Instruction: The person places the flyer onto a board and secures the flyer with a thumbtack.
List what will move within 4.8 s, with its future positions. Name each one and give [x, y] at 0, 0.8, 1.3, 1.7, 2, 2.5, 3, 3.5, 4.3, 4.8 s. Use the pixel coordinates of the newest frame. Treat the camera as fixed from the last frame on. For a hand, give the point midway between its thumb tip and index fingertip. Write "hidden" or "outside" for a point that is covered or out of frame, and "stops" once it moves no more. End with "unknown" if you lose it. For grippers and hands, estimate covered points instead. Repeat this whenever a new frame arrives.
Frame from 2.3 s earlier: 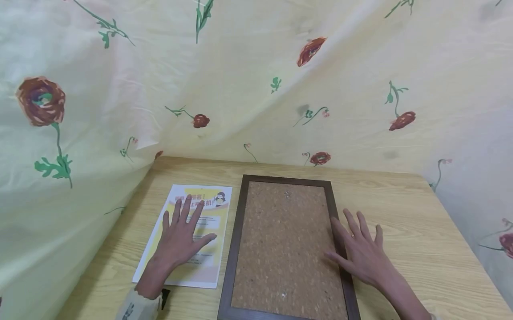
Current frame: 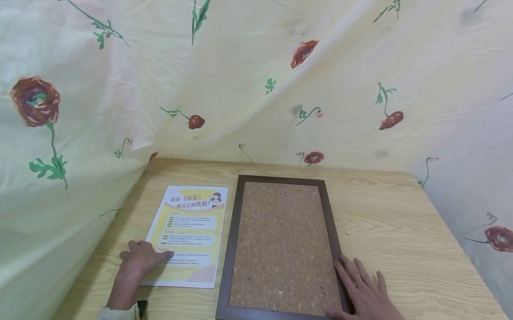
yellow and white printed flyer: [186, 234] [188, 234] [189, 233] [187, 233] [184, 232] [181, 224] [185, 217] [194, 214] [223, 219] [244, 226]
right hand: [338, 284] [340, 297] stops

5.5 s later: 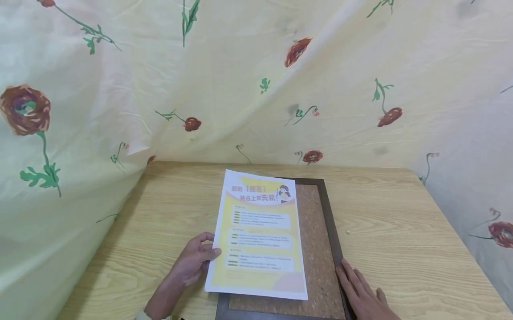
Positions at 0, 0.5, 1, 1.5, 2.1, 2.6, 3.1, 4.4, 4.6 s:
yellow and white printed flyer: [259, 233] [269, 236] [278, 238] [281, 240] stops
left hand: [229, 247] [239, 249] [248, 248] [255, 249] [259, 250] [259, 251] [258, 251] [248, 272] [253, 283]

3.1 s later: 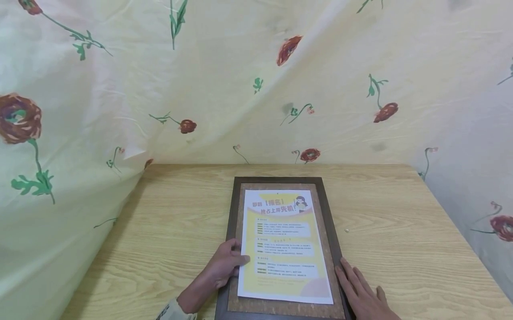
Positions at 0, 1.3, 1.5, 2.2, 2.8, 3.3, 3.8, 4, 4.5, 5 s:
left hand: [256, 252] [245, 274] [251, 284] [253, 291] stops

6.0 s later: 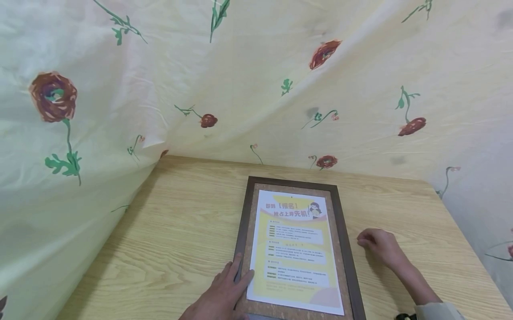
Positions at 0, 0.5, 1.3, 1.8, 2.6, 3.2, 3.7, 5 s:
small metal thumbtack: [358, 239] [357, 239] [359, 241] [359, 237] [343, 216] [326, 204] [313, 195] [292, 193]
right hand: [367, 242] [366, 243] [370, 244] [369, 240] [351, 218] [334, 205] [323, 196] [302, 191]

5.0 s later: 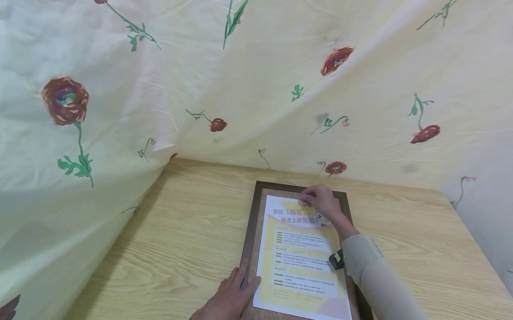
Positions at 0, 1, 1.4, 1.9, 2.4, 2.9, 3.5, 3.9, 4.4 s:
right hand: [310, 196] [307, 200] [307, 201] [309, 200] [308, 200] [309, 199] [316, 200] [325, 202] [341, 206]

